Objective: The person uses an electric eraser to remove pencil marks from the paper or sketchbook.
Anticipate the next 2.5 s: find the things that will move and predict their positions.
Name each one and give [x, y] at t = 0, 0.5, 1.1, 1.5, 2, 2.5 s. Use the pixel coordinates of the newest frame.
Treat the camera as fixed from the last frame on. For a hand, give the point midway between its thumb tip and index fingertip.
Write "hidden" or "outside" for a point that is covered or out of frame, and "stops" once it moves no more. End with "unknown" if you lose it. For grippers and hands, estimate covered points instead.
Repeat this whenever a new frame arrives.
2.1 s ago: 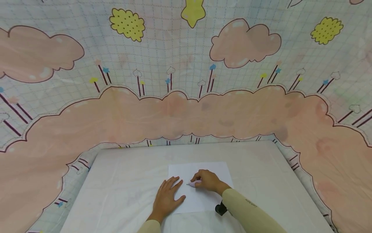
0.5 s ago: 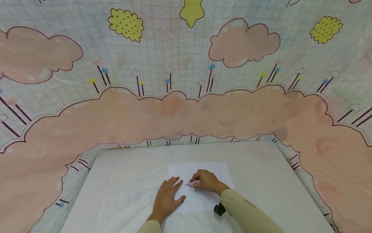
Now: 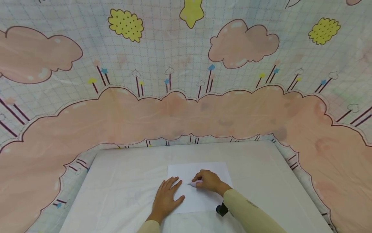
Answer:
light purple electric eraser: [195, 184] [212, 174] [240, 177] [241, 177] [241, 177] hidden
right hand: [190, 183] [207, 175] [234, 177] stops

